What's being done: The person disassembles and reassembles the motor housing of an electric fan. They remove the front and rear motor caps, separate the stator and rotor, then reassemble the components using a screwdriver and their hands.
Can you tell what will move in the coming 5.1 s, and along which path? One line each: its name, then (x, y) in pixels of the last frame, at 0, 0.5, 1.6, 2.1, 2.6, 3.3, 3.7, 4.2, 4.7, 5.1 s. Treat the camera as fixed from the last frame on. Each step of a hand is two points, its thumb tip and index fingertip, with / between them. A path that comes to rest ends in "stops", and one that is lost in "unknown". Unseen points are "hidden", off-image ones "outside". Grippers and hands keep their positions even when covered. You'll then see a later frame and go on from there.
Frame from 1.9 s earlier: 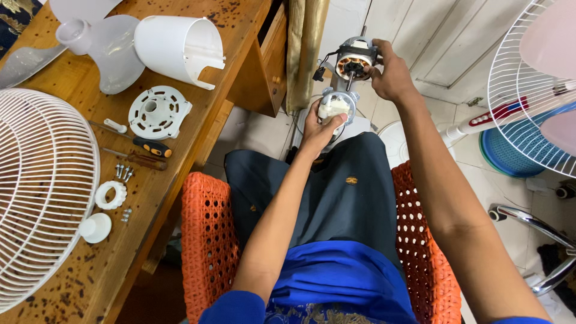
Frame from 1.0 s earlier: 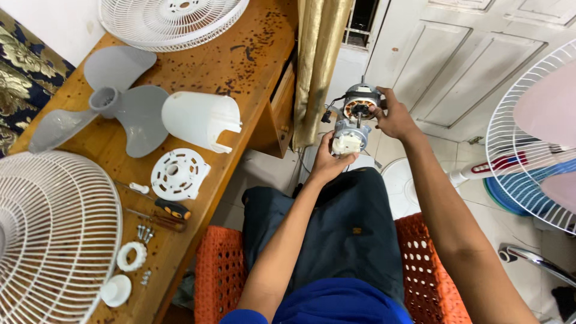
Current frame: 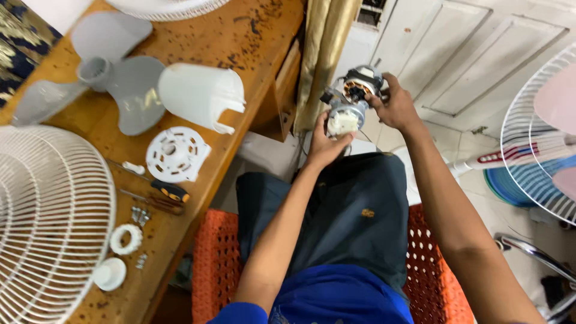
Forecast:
metal motor cap with white gearbox: (345, 120) (360, 116) (347, 113) (329, 117) (315, 125) (329, 123) (305, 124) (267, 121) (249, 133) (218, 145)
left hand: (353, 134)/(332, 110) (369, 133)/(348, 108) (353, 129)/(336, 100) (319, 129)/(319, 109) (312, 126)/(313, 117) (324, 121)/(323, 117) (303, 121)/(292, 116) (251, 121)/(246, 111) (230, 139)/(221, 127) (201, 153)/(191, 144)
right hand: (367, 97)/(384, 74) (375, 90)/(389, 64) (377, 96)/(390, 69) (369, 100)/(385, 77) (371, 100)/(391, 76) (370, 109)/(392, 89) (320, 126)/(321, 114) (266, 143)/(271, 101) (257, 100)/(255, 93) (219, 123)/(220, 112)

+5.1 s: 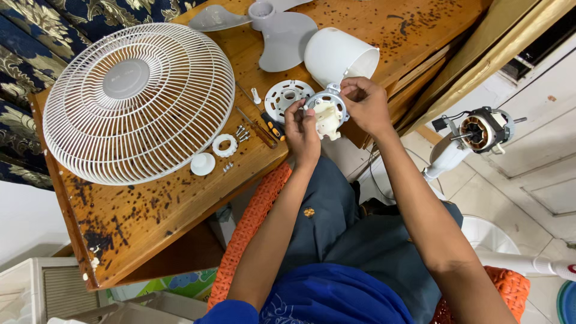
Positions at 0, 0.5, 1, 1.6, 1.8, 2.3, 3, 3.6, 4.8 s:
metal motor cap with white gearbox: (326, 113) (329, 96) (321, 79) (321, 74) (329, 72) (348, 79) (329, 79) (330, 78) (256, 84)
white plastic motor cover: (341, 59) (364, 43) (343, 10) (328, 11) stops
left hand: (310, 112)/(305, 102) (316, 94)/(308, 87) (310, 78)/(299, 72) (307, 73)/(301, 72) (313, 68)/(309, 68) (326, 87)/(329, 83) (326, 115)/(327, 110) (329, 117)/(330, 113) (258, 87)/(253, 83)
right hand: (338, 96)/(342, 88) (357, 68)/(362, 74) (339, 36)/(342, 41) (340, 32)/(339, 31) (351, 61)/(347, 55) (340, 89)/(351, 82) (321, 89)/(341, 64) (329, 79)/(343, 60) (310, 90)/(310, 80)

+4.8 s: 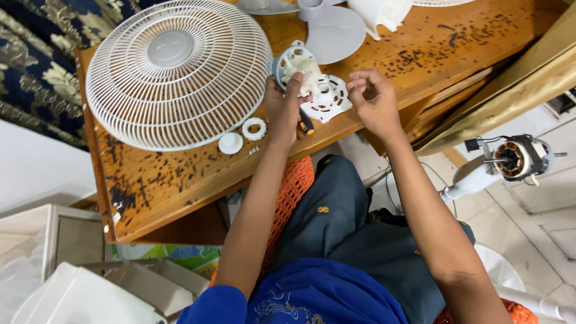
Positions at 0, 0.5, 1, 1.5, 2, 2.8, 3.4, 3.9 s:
metal motor cap with white gearbox: (297, 72) (276, 91) (269, 93) (272, 98) (269, 99) (271, 105) (303, 98) (400, 102)
amber-handled screwdriver: (292, 122) (292, 122) (292, 122) (292, 122) (292, 122) (299, 119) (340, 81) (435, 93)
left hand: (299, 75)/(294, 71) (272, 105)/(268, 88) (276, 105)/(264, 92) (277, 109)/(269, 100) (270, 112)/(263, 99) (273, 117)/(267, 105) (311, 117)/(300, 95) (406, 123)/(403, 93)
right hand: (348, 87)/(351, 77) (318, 107)/(315, 102) (314, 112)/(312, 110) (309, 124)/(308, 117) (298, 136)/(305, 119) (299, 122)/(304, 110) (348, 88)/(356, 84) (450, 108)/(444, 96)

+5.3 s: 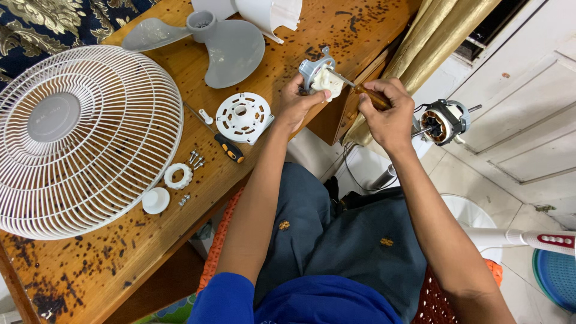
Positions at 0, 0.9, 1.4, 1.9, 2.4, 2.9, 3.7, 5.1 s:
right hand: (364, 96)/(367, 87) (363, 96)/(363, 84) (363, 91)/(366, 81) (359, 95)/(367, 89) (357, 96)/(358, 82) (358, 92)/(357, 107) (350, 100)/(357, 93) (351, 104)/(359, 96)

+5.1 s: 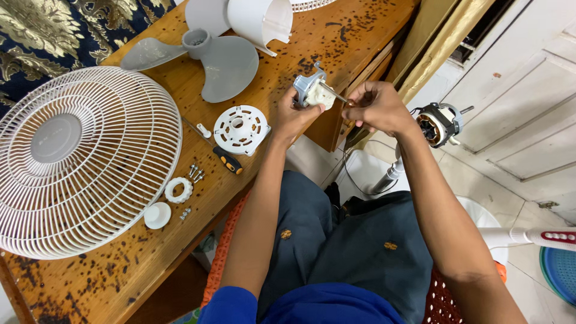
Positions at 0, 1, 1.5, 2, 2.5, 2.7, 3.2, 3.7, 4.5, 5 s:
metal motor cap with white gearbox: (314, 90) (317, 94) (316, 92) (315, 93) (316, 95) (312, 94) (312, 93) (317, 96) (296, 85) (193, 94)
amber-handled screwdriver: (347, 102) (351, 102) (351, 103) (350, 105) (347, 102) (348, 104) (347, 103) (350, 105) (345, 99) (255, 111)
left hand: (322, 106)/(315, 90) (324, 110)/(319, 94) (324, 107)/(318, 92) (323, 109)/(317, 95) (323, 111)/(319, 92) (322, 108)/(316, 95) (323, 106)/(317, 89) (324, 110)/(318, 94) (307, 100)/(297, 85) (203, 109)/(190, 95)
right hand: (345, 113)/(351, 105) (348, 102)/(354, 112) (343, 109)/(348, 106) (345, 116)/(352, 108) (350, 101)/(344, 106) (343, 111)/(348, 109) (343, 109)/(352, 106) (347, 96)/(349, 114) (346, 86)/(339, 102) (259, 119)/(253, 114)

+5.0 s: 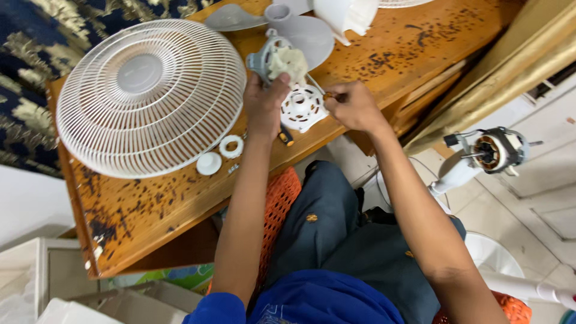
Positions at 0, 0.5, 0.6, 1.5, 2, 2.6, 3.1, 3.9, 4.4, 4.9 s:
metal motor cap with white gearbox: (279, 62) (218, 96) (220, 97) (268, 87) (390, 108) (404, 130) (398, 131) (392, 127) (390, 128) (398, 120)
amber-handled screwdriver: (328, 94) (260, 108) (261, 110) (267, 119) (270, 125) stops
left hand: (285, 78)/(275, 63) (221, 109)/(214, 98) (225, 110)/(218, 101) (267, 100)/(263, 84) (372, 112)/(381, 105) (392, 141)/(399, 130) (385, 140)/(392, 130) (378, 136)/(384, 127) (381, 132)/(388, 129) (380, 137)/(384, 119)
right hand: (329, 102)/(324, 96) (262, 124)/(270, 114) (263, 123)/(272, 113) (307, 90)/(305, 79) (387, 126)/(405, 102) (400, 142)/(416, 124) (399, 142)/(409, 128) (390, 142)/(404, 124) (389, 142)/(401, 125) (406, 128)/(414, 116)

